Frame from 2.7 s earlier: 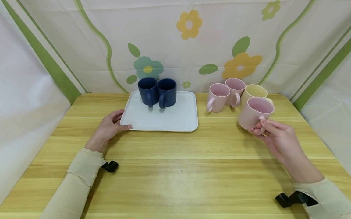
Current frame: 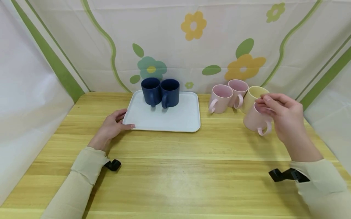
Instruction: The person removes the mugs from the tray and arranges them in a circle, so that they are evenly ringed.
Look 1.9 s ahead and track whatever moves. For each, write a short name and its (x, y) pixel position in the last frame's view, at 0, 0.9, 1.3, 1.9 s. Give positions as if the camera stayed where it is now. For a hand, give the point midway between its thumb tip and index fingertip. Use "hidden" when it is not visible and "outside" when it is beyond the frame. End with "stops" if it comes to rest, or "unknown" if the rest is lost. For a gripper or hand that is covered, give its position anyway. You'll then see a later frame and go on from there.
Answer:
right hand: (266, 97) (204, 95) (187, 96) (173, 97)

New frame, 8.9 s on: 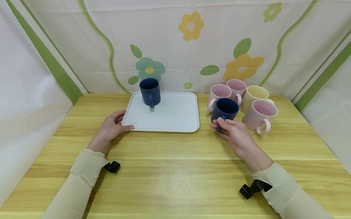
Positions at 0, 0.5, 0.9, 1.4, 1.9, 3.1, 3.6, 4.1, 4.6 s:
dark blue mug: (150, 92) (150, 92) (150, 92) (150, 92) (150, 92) (150, 92) (150, 94) (152, 101) (157, 101)
right hand: (216, 119) (224, 122) (227, 118) (194, 110) (169, 105) (152, 101) (151, 102) (152, 108) (159, 109)

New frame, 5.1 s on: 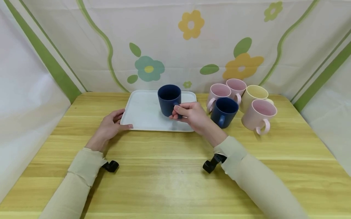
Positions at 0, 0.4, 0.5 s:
dark blue mug: (169, 100) (177, 102) (183, 101)
right hand: (173, 110) (183, 114) (189, 114)

